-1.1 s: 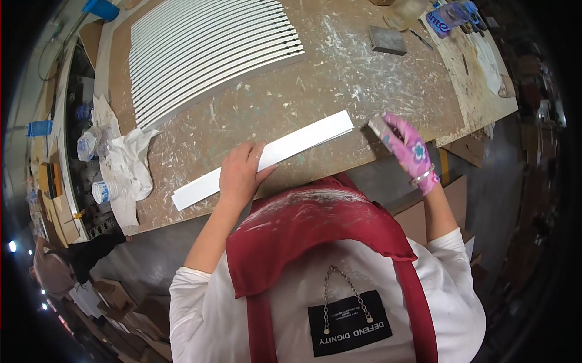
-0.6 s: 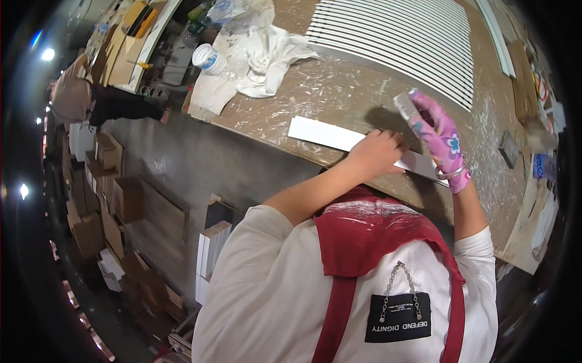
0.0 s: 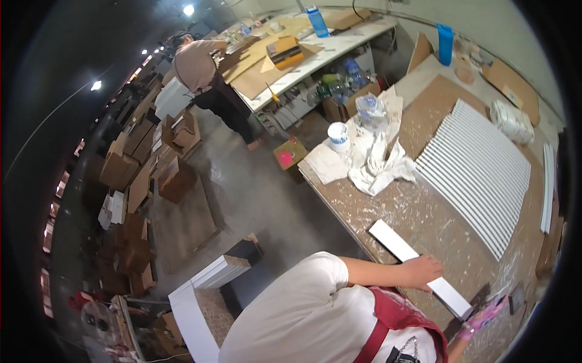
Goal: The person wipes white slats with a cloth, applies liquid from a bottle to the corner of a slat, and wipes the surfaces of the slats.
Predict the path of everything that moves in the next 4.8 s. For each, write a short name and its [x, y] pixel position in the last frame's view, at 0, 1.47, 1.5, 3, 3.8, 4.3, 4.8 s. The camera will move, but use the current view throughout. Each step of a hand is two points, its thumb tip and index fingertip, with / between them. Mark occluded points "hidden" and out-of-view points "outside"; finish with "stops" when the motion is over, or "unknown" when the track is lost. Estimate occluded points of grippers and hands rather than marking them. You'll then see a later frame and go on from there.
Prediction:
long white slat: [421, 270] [459, 273] [453, 276] [420, 265] [434, 278] stops
gray sanding sponge: [478, 307] [493, 334] [488, 333] [419, 197] [493, 323] [483, 318] [468, 334]
left hand: [426, 291]/[439, 273] [446, 269]/[465, 255] [439, 275]/[457, 261] [426, 288]/[441, 271] [421, 280]/[437, 266] [424, 272]/[437, 259] [419, 279]/[437, 265]
right hand: [497, 299]/[506, 294] [492, 336]/[497, 333] [489, 337]/[494, 333] [422, 201]/[424, 191] [498, 320]/[506, 314] [484, 323]/[491, 316] [465, 339]/[476, 330]

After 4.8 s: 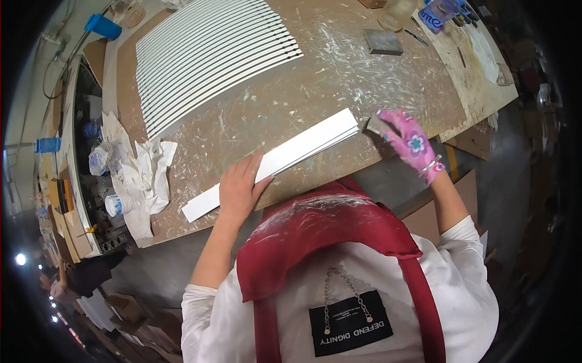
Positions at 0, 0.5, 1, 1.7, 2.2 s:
long white slat: [271, 162] [264, 171] [260, 168] [272, 170] [269, 167]
gray sanding sponge: [379, 126] [184, 218] [263, 127] [388, 78] [360, 76]
left hand: [268, 180]/[260, 153] [273, 174]/[268, 158] [279, 173]/[265, 150] [276, 183]/[271, 159] [269, 162]/[248, 127]
right hand: [385, 132]/[382, 113] [192, 217]/[178, 213] [272, 135]/[263, 112] [401, 82]/[394, 74] [371, 78]/[367, 69]

